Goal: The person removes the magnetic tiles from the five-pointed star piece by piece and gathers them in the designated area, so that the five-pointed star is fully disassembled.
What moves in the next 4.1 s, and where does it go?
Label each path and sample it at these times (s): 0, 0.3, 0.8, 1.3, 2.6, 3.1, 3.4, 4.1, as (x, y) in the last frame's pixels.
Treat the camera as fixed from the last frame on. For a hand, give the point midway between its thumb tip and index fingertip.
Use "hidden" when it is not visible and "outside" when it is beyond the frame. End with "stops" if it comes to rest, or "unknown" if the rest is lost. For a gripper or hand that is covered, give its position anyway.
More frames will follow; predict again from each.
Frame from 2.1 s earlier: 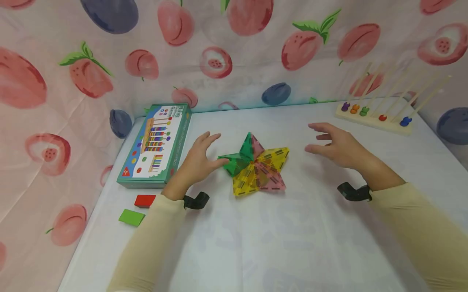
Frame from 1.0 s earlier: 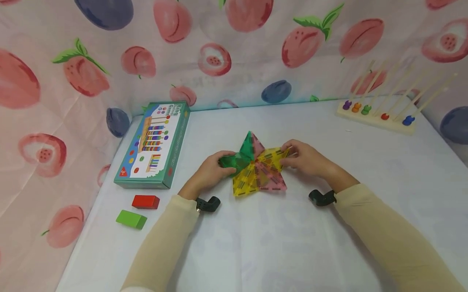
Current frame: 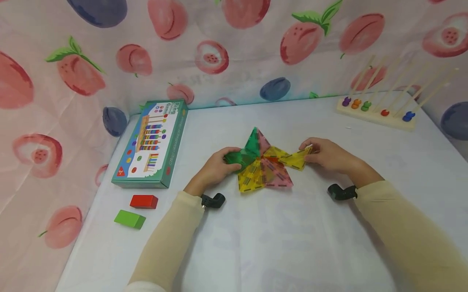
yellow triangular magnetic tile: (295, 160) (327, 156) (349, 149) (355, 143) (355, 137) stops
right hand: (303, 154) (334, 148) (360, 142) (361, 136) (276, 150) (273, 149) (273, 150) (277, 151)

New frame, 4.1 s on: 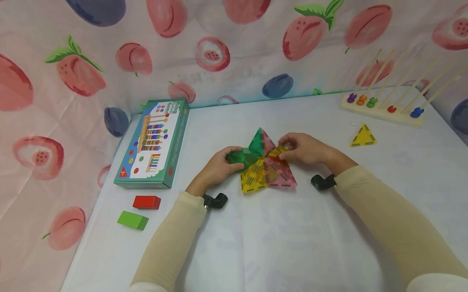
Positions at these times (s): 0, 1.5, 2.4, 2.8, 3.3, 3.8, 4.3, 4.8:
yellow triangular magnetic tile: (277, 152) (318, 141) (342, 131) stops
right hand: (280, 150) (319, 137) (345, 123) (351, 119) (333, 138) (291, 165) (285, 166) (287, 166)

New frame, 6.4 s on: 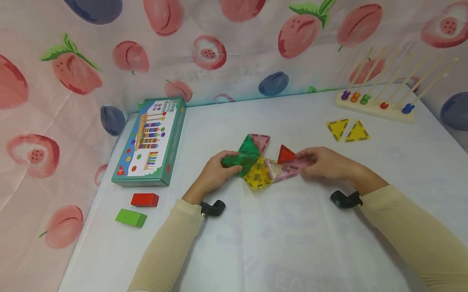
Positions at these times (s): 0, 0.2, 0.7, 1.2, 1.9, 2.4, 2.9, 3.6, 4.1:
pink triangular magnetic tile: (298, 163) (304, 162) (341, 155) (376, 152) (380, 151) (384, 150) stops
pink triangular magnetic tile: (279, 172) (279, 172) (279, 172) (279, 172) (279, 172) (279, 172) (278, 172) (300, 182) (353, 171)
right hand: (299, 164) (303, 162) (339, 155) (373, 150) (346, 146) (287, 174) (280, 171) (304, 180) (360, 171)

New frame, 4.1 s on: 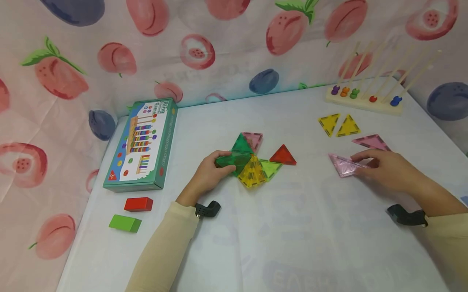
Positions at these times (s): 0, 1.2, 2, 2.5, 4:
pink triangular magnetic tile: (344, 165) (372, 161) stops
yellow triangular magnetic tile: (257, 174) (257, 174) (257, 174) (260, 175) (270, 170)
yellow triangular magnetic tile: (246, 174) (246, 174) (246, 174) (249, 177) (263, 177)
green triangular magnetic tile: (236, 164) (236, 164) (236, 167) (237, 171) (245, 171)
green triangular magnetic tile: (241, 144) (241, 144) (241, 144) (237, 151) (235, 154)
pink triangular magnetic tile: (253, 140) (253, 140) (253, 140) (247, 143) (240, 144)
lime green triangular magnetic tile: (270, 168) (270, 168) (270, 168) (262, 162) (261, 152)
left hand: (235, 159) (235, 160) (234, 161) (233, 168) (242, 171)
right hand: (351, 165) (353, 158) (275, 172) (270, 164) (277, 165)

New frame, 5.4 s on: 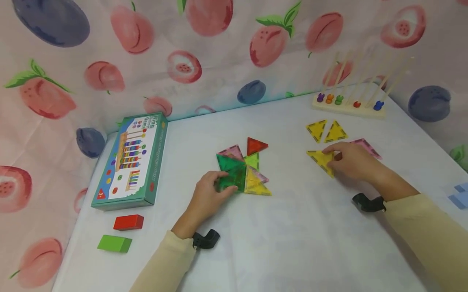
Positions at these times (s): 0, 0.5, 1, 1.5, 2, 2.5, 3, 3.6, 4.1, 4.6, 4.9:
yellow triangular magnetic tile: (254, 185) (254, 185) (254, 185) (253, 184) (253, 192) (290, 177) (309, 161) (311, 165) stops
green triangular magnetic tile: (227, 163) (227, 163) (226, 163) (226, 162) (226, 162) (226, 162) (227, 161) (227, 161) (226, 162) (221, 172) (229, 180)
pink triangular magnetic tile: (232, 152) (232, 152) (232, 152) (232, 152) (232, 152) (232, 152) (232, 152) (232, 152) (232, 152) (218, 164) (217, 179)
small pink triangular magnetic tile: (260, 177) (260, 177) (260, 177) (260, 177) (260, 177) (260, 177) (260, 177) (260, 177) (250, 179) (249, 170) (243, 166)
left hand: (234, 181) (233, 181) (234, 181) (233, 181) (233, 180) (234, 180) (233, 180) (233, 180) (234, 179) (238, 187) (248, 195)
right hand: (326, 159) (329, 152) (291, 165) (260, 191) (259, 193) (295, 181) (314, 162) (303, 166) (258, 192) (251, 180) (251, 173)

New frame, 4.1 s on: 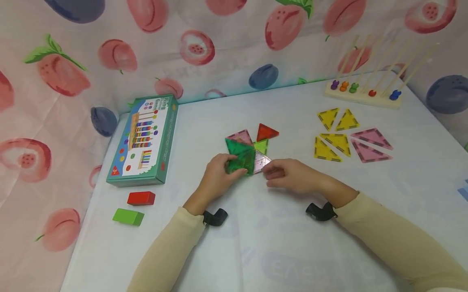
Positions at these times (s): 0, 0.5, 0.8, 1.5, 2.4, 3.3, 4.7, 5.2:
green triangular magnetic tile: (245, 165) (249, 166) (253, 164) (255, 166) (263, 165) (303, 140) (300, 123) (300, 123)
green triangular magnetic tile: (240, 158) (242, 160) (244, 163) (246, 167) (250, 167) (258, 164) (252, 167) (250, 167)
green triangular magnetic tile: (235, 148) (230, 157) (238, 165) hidden hidden hidden (235, 172) (233, 175)
pink triangular magnetic tile: (241, 137) (228, 148) (227, 164) hidden hidden hidden hidden hidden
small pink triangular magnetic tile: (261, 162) (260, 154) (254, 149) (254, 148) (258, 149) (260, 146) (253, 149) (253, 148)
left hand: (242, 164) (247, 172) (256, 180) (252, 165) (254, 164) (261, 163) (246, 166) (248, 165)
right hand: (266, 177) (260, 166) (261, 159) (263, 154) (271, 157) (306, 139) (261, 165) (261, 165)

